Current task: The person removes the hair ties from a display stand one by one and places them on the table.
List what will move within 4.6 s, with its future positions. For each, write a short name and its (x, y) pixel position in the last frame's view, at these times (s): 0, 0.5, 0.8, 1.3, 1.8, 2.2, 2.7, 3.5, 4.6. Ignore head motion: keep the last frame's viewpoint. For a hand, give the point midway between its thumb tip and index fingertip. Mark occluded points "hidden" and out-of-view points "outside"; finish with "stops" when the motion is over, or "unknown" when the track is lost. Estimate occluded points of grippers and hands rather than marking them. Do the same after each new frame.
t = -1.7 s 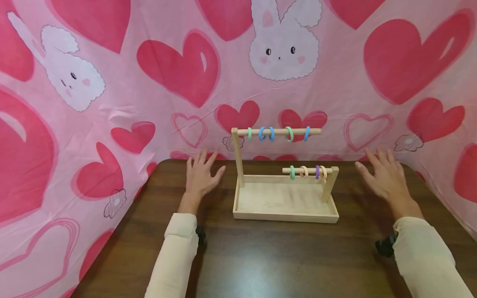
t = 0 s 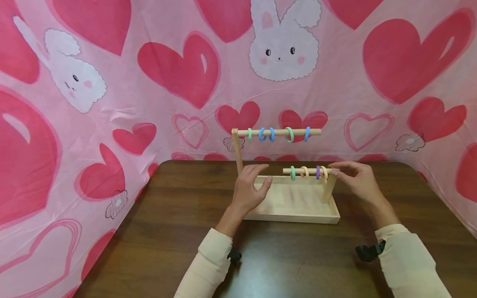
green hair tie: (293, 173) (293, 173) (293, 173) (293, 173) (291, 172) (290, 170) (283, 170) (275, 177) (278, 186)
left hand: (271, 172) (283, 176) (290, 178) (299, 179) (296, 178) (292, 177) (285, 176) (276, 182) (279, 192)

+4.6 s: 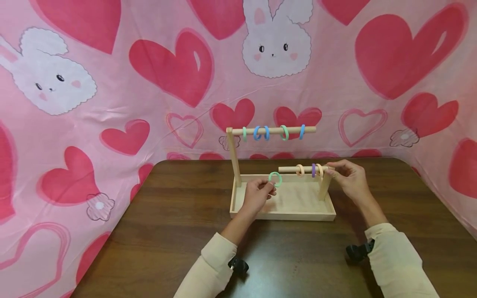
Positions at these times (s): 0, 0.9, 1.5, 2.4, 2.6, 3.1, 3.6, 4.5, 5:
green hair tie: (275, 179) (292, 190) (303, 205) (318, 227) (320, 231) (324, 237) stops
left hand: (276, 185) (292, 196) (303, 211) (318, 233) (320, 237) (325, 242) (327, 245) (322, 245) (318, 241)

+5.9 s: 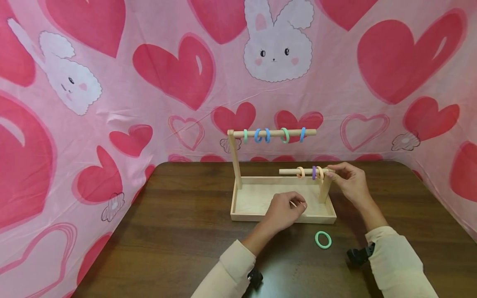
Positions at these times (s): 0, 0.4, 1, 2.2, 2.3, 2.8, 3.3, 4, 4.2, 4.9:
peach hair tie: (301, 172) (301, 172) (301, 172) (301, 172) (301, 172) (301, 172) (299, 172) (292, 171) (289, 170) (283, 169)
left hand: (308, 206) (303, 196) (301, 185) (305, 179) (306, 179) (305, 178) (302, 178) (296, 177) (293, 176) (286, 174)

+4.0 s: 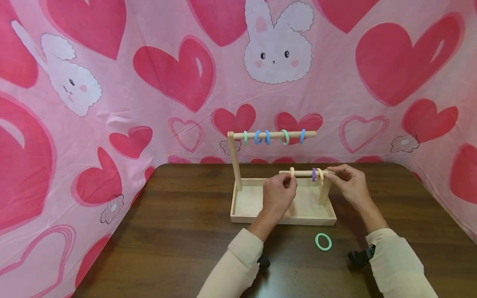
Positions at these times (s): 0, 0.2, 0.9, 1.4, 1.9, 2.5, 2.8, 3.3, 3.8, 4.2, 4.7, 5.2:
peach hair tie: (292, 173) (289, 172) (283, 171) (279, 170) (275, 171) (271, 173) (271, 175) (274, 179) (279, 183) (284, 189) (293, 199) (298, 210)
left hand: (296, 178) (293, 177) (286, 176) (282, 175) (277, 175) (272, 177) (272, 179) (275, 183) (280, 188) (286, 194) (294, 205) (299, 215)

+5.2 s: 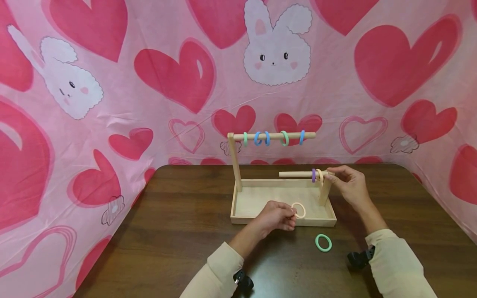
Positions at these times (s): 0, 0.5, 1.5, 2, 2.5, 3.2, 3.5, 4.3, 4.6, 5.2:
peach hair tie: (298, 210) (303, 224) (305, 241) stops
left hand: (298, 216) (302, 229) (306, 247) (306, 249) (305, 248) (300, 241) (303, 232) (311, 210) (313, 200) (315, 189)

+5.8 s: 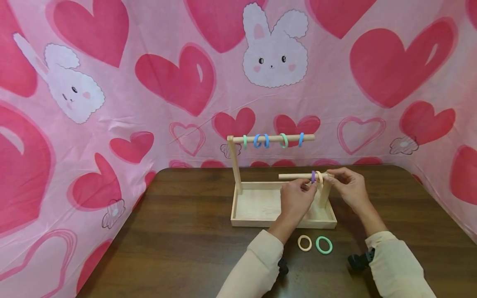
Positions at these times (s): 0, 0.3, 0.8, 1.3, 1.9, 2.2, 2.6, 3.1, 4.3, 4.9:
purple hair tie: (313, 177) (314, 177) (311, 177) (308, 178) (301, 177) (299, 177) (295, 176) (291, 177) (277, 176) (275, 182)
left hand: (316, 183) (316, 182) (314, 183) (312, 183) (305, 183) (303, 183) (299, 183) (294, 183) (280, 182) (277, 186)

